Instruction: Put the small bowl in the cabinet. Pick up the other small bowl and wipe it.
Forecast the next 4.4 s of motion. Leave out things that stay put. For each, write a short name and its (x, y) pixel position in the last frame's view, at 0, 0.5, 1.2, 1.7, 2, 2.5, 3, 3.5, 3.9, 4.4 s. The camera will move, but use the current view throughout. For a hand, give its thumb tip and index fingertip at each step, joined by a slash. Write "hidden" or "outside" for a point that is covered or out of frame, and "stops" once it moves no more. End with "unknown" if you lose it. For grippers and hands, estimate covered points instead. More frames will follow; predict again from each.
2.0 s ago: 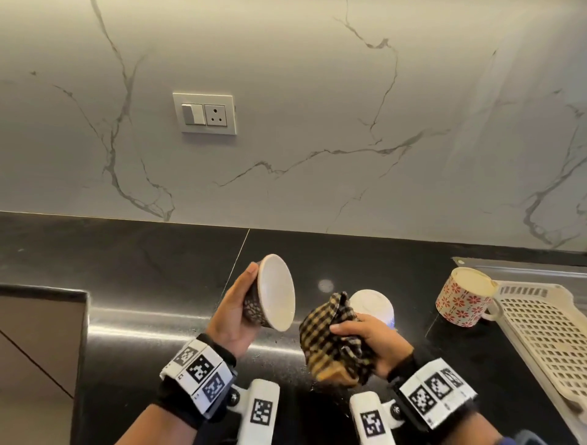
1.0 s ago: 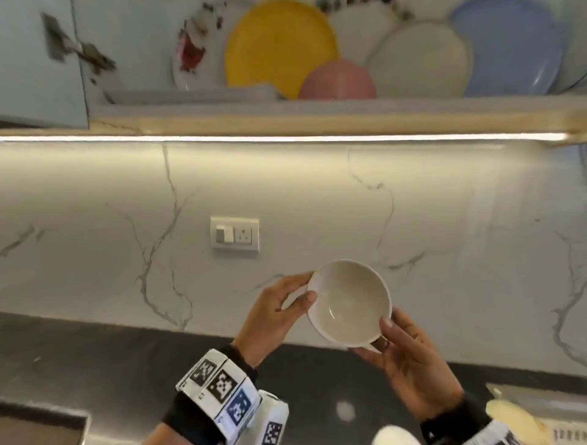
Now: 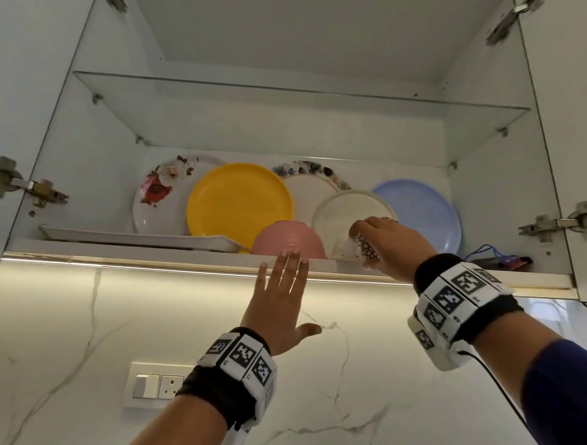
small white bowl with black pattern: (360, 246) (346, 249) hidden hidden hidden hidden hidden hidden hidden hidden
left hand: (325, 324)/(295, 271) (318, 333)/(304, 258) outside outside outside outside outside outside outside outside
right hand: (361, 259)/(350, 231) (339, 281)/(343, 240) outside outside outside outside outside outside outside outside

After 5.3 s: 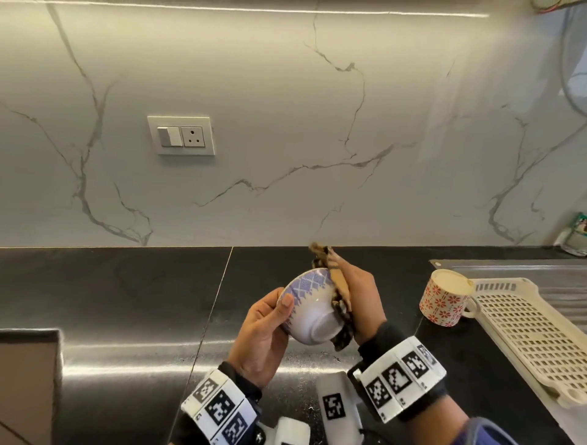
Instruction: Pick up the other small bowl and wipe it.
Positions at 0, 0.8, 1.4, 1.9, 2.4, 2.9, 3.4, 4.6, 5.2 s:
small white bowl with blue lattice pattern: (312, 306) (286, 279) (322, 320) (317, 310) (311, 300) (306, 290) (314, 285) (346, 321) (316, 347)
black and tan checkered cloth: (337, 294) (300, 300) (360, 304) (307, 324) (316, 305) (310, 317) (309, 326) (338, 338) (362, 399)
left hand: (297, 292)/(307, 294) (275, 284)/(302, 280) (310, 301)/(327, 314) (299, 293)/(322, 299) (310, 295)/(326, 291) (312, 294)/(318, 292) (306, 291)/(335, 289) (327, 299)/(337, 292) (294, 327)/(294, 314)
right hand: (327, 255)/(312, 266) (291, 313)/(283, 282) (366, 274)/(348, 290) (306, 311)/(299, 291) (292, 325)/(294, 301) (291, 352)/(286, 326) (307, 353)/(287, 323) (341, 368)/(334, 361) (365, 398)/(358, 384)

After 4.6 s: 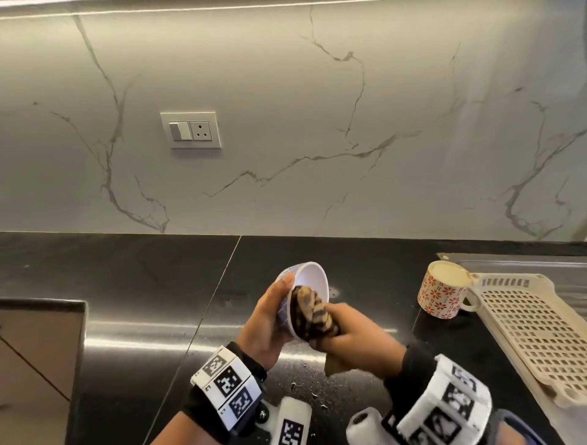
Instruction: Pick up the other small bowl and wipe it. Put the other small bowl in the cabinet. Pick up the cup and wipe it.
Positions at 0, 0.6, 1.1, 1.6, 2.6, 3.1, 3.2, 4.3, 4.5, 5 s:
small white bowl with blue lattice pattern: (304, 295) (279, 318) (322, 305) (445, 107) outside outside outside hidden hidden hidden
cream mug with red flowers: (444, 289) (444, 289) (444, 289) (444, 289) hidden hidden hidden (434, 281) (425, 271) (360, 294)
black and tan checkered cloth: (313, 317) (346, 380) (357, 383) stops
left hand: (295, 277)/(312, 274) (259, 300)/(273, 293) (284, 285)/(312, 283) (340, 126)/(362, 125) outside (398, 14)/outside (406, 18)/outside (375, 313)/(360, 272) (385, 323)/(362, 267) (384, 326)/(353, 288)
right hand: (308, 342)/(300, 334) (345, 379)/(341, 366) (357, 314)/(326, 297) (463, 175)/(415, 139) outside outside outside (430, 287)/(437, 253) (429, 267)/(436, 249) (383, 292)/(353, 307)

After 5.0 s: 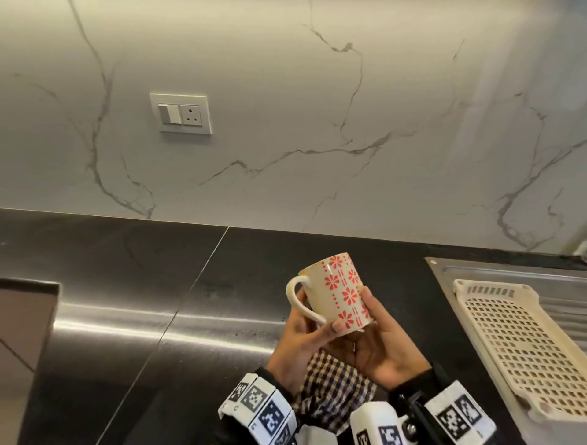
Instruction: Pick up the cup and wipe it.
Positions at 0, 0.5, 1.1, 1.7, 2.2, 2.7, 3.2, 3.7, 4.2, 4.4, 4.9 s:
cream mug with red flowers: (336, 294) (257, 301) (273, 322) (277, 314) (282, 304) (295, 320) (291, 330) (280, 305) (250, 285) (246, 282) (257, 269)
black and tan checkered cloth: (332, 387) (332, 387) (356, 358) (286, 329) (290, 313) (304, 322) (308, 328) (302, 331) (273, 308) (266, 300) (284, 323)
left hand: (356, 328)/(332, 287) (244, 316)/(260, 296) (208, 290)/(265, 304) (237, 303)/(288, 302) (233, 290)/(291, 291) (251, 271)/(279, 286) (237, 261)/(255, 281) (229, 310)/(285, 284) (217, 311)/(269, 281) (230, 270)/(272, 263) (239, 284)/(264, 248)
right hand: (361, 293)/(330, 306) (283, 393)/(307, 332) (352, 355)/(326, 319) (247, 323)/(254, 284) (235, 309)/(270, 262) (257, 307)/(305, 260) (282, 315)/(308, 275) (264, 326)/(306, 268) (227, 317)/(275, 245) (219, 298)/(266, 236) (269, 298)/(280, 261)

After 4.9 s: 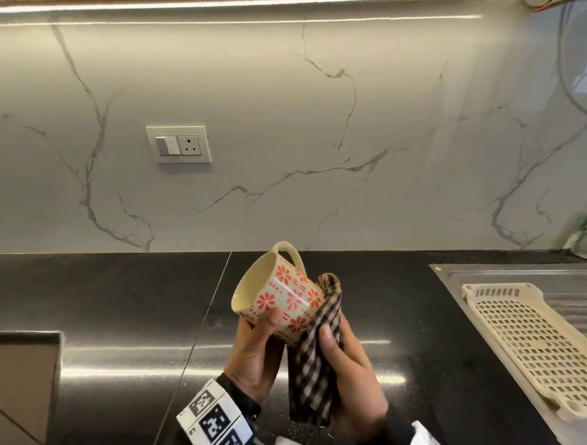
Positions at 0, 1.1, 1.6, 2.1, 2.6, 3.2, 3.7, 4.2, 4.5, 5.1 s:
cream mug with red flowers: (278, 298) (277, 301) (279, 332) (277, 324) (295, 316) (300, 323) (300, 325) (310, 313) (318, 310) (313, 312)
black and tan checkered cloth: (316, 353) (306, 337) (337, 306) (328, 330) (346, 339) (334, 341) (327, 361) (317, 351) (348, 348) (343, 359)
left hand: (286, 325)/(291, 279) (259, 303)/(294, 290) (248, 346)/(290, 309) (267, 335)/(281, 293) (312, 351)/(288, 290) (302, 356)/(312, 288) (318, 362)/(316, 293) (307, 286)/(311, 280) (312, 295)/(316, 268) (296, 278)/(321, 295)
right hand: (318, 336)/(309, 292) (306, 359)/(301, 317) (332, 280)/(319, 276) (317, 303)/(303, 301) (343, 298)/(321, 304) (362, 281)/(324, 302) (317, 319)/(303, 317) (287, 361)/(289, 302) (328, 330)/(303, 293) (312, 345)/(291, 302)

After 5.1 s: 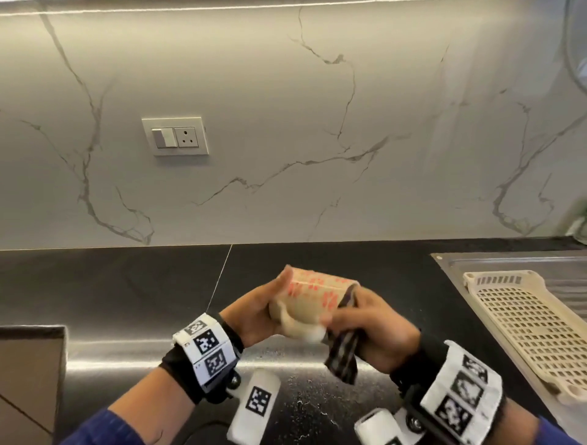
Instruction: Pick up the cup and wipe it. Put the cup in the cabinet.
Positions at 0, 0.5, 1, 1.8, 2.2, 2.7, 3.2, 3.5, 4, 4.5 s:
cream mug with red flowers: (314, 301) (303, 296) (300, 308) (279, 301) (301, 312) (346, 271) outside outside outside outside
black and tan checkered cloth: (344, 347) (314, 322) (307, 350) (339, 350) (354, 366) (354, 366) hidden hidden hidden hidden
left hand: (295, 267)/(322, 284) (272, 251)/(315, 280) (278, 269)/(303, 285) (253, 278)/(276, 285) (293, 290)/(293, 275) (356, 265)/(341, 201) outside outside (361, 66)/outside (364, 57)/outside
right hand: (312, 334)/(291, 291) (299, 333)/(285, 282) (311, 346)/(290, 303) (327, 350)/(325, 328) (348, 290)/(338, 277) (399, 262)/(382, 262) outside outside outside outside

